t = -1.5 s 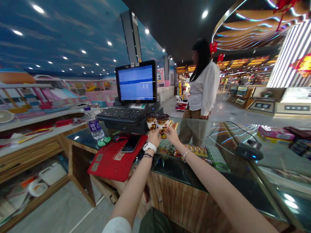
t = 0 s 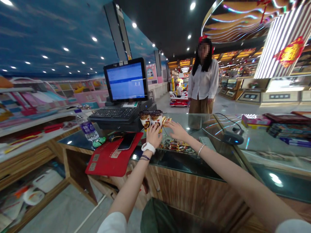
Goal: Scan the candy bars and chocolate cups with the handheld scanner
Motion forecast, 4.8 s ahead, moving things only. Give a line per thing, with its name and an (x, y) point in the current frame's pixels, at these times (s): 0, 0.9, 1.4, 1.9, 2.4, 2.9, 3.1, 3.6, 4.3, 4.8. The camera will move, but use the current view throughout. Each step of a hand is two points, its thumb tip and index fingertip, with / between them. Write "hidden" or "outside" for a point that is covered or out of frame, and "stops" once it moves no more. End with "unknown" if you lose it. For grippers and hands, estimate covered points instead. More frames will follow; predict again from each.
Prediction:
white and yellow chocolate cup with brown lid: outside outside outside outside outside outside outside (244, 113) (212, 119) (214, 121)
left hand: (160, 134)/(161, 125) (237, 144)/(241, 133) (294, 155)/(303, 146) outside outside outside outside (241, 128)/(233, 109) (203, 117)/(205, 117) (208, 127)/(209, 115)
right hand: (171, 133)/(164, 125) (248, 142)/(242, 128) outside unknown

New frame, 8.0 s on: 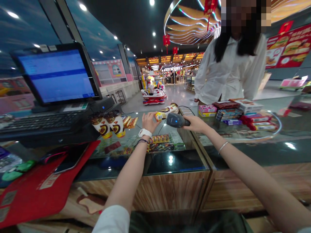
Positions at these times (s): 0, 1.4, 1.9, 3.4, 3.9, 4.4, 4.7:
black handheld barcode scanner: (177, 120) (186, 127) stops
white and yellow chocolate cup with brown lid: (166, 112) (166, 111) (169, 109) (99, 135) stops
left hand: (159, 121)/(158, 113) (160, 120)/(157, 113) (163, 120)/(158, 112) (101, 148)/(94, 148) (98, 151)/(94, 152) (96, 154)/(100, 149) (94, 155)/(100, 149)
right hand: (182, 127)/(180, 122) (193, 127)/(183, 125) (189, 120)/(185, 116) (107, 149)/(103, 146) (108, 151)/(102, 148) (109, 158)/(99, 149) (109, 160)/(98, 149)

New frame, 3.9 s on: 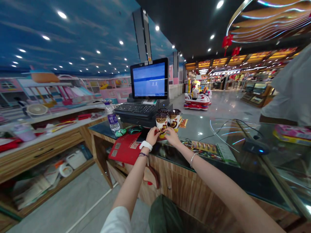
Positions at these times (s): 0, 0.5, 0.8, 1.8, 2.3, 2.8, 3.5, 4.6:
purple candy bar: outside outside outside outside outside outside outside (261, 125)
left hand: (159, 133)/(158, 133) (158, 135)/(161, 132) (157, 135)/(161, 132) (215, 143)/(218, 130) (293, 163)/(302, 151) outside outside (254, 127)/(258, 125)
right hand: (165, 136)/(162, 132) (165, 142)/(160, 132) (164, 143)/(159, 132) (225, 145)/(221, 130) (309, 162)/(304, 145) outside outside (267, 127)/(261, 123)

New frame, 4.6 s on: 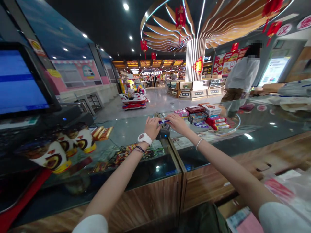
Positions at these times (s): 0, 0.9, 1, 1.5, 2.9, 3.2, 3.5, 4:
black handheld barcode scanner: (164, 133) (164, 133) (164, 133) (164, 134) (156, 129) stops
purple candy bar: (164, 121) (149, 127) (149, 127) (146, 124) (141, 125) stops
left hand: (160, 124)/(162, 122) (148, 129)/(149, 129) (148, 129)/(149, 128) (143, 127)/(143, 127) (139, 129)/(138, 128) stops
right hand: (166, 122)/(163, 120) (155, 127)/(150, 126) (155, 127)/(151, 125) (174, 130)/(164, 125) (161, 134)/(159, 129) stops

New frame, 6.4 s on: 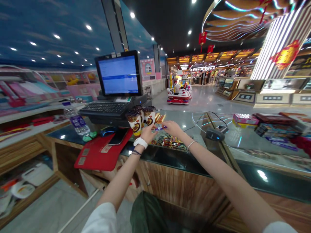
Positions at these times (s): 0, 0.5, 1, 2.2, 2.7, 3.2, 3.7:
purple candy bar: (159, 127) (158, 131) (153, 132) hidden (148, 128) stops
left hand: (157, 132)/(157, 129) (155, 136)/(155, 134) (150, 138)/(152, 135) (164, 138)/(164, 130) (206, 142)/(207, 134) (256, 149)/(260, 143) (271, 142)/(273, 134)
right hand: (165, 129)/(162, 128) (162, 133)/(159, 133) (157, 137)/(153, 134) (170, 137)/(165, 127) (217, 142)/(212, 130) (275, 149)/(272, 137) (281, 145)/(280, 133)

